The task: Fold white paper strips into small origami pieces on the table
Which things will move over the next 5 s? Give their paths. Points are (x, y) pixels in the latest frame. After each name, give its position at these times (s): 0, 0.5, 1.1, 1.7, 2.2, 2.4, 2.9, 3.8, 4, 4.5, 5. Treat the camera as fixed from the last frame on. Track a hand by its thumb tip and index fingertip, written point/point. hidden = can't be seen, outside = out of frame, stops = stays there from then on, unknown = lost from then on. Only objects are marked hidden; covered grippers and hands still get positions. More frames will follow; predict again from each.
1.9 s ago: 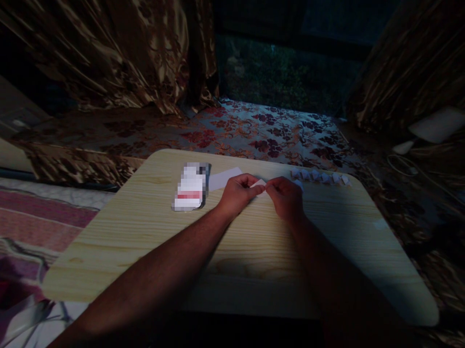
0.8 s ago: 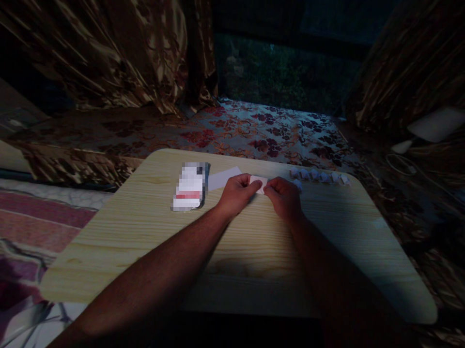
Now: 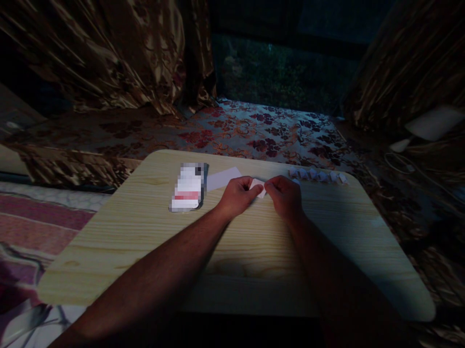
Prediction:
left hand: (264, 187)/(258, 192) (262, 184)/(258, 187) (261, 184)/(257, 186) (259, 185)/(255, 187) (260, 185)/(256, 182) (260, 187)/(258, 180) (262, 187)/(259, 182) (256, 182)/(258, 177) (258, 182)/(258, 178) (258, 181)/(255, 183) (255, 178)/(256, 180)

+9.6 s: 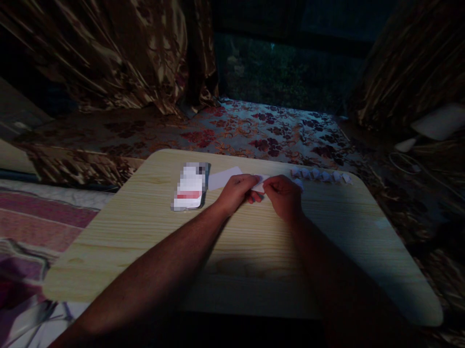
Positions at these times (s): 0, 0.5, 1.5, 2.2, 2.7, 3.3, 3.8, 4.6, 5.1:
left hand: (261, 179)/(262, 188) (261, 184)/(260, 189) (261, 189)/(260, 189) (260, 190)/(261, 189) (261, 188)/(261, 187) (261, 188)/(260, 188) (261, 188)/(260, 188) (261, 184)/(259, 184) (262, 184)/(258, 186)

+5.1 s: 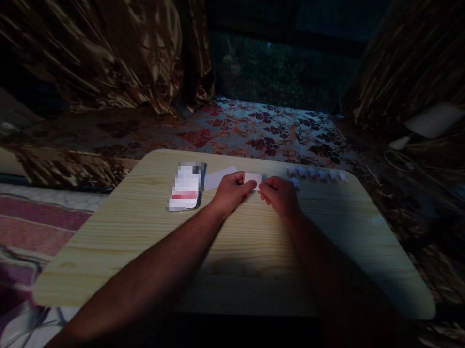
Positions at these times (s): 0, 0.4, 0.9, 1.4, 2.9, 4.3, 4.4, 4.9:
small white folded origami paper: (254, 181) (251, 180) (252, 185) (254, 191) (254, 194) (254, 188) stops

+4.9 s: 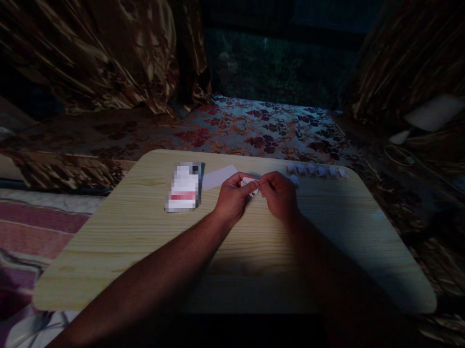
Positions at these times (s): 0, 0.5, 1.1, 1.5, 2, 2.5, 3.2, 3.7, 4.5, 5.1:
left hand: (261, 184)/(254, 182) (262, 184)/(254, 182) (262, 184)/(255, 182) (260, 183)/(254, 182) (261, 187)/(257, 182) (260, 184)/(256, 185) (261, 186)/(253, 187) (262, 186)/(253, 179) (261, 187)/(251, 172) (259, 187)/(250, 173)

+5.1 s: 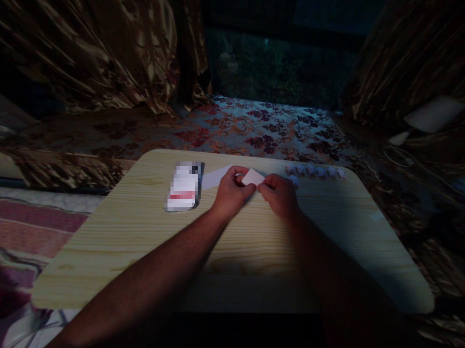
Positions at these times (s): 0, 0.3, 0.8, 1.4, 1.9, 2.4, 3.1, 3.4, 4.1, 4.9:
left hand: (258, 187)/(249, 173) (258, 187)/(251, 175) (262, 190)/(253, 178) (265, 192)/(255, 177) stops
right hand: (260, 187)/(263, 191) (260, 188)/(263, 192) (261, 186)/(266, 190) (261, 186)/(262, 187) (260, 186)/(260, 187) (260, 186)/(260, 188) (260, 185)/(264, 191) (261, 185)/(266, 191) (261, 179)/(266, 179) (261, 181)/(264, 178)

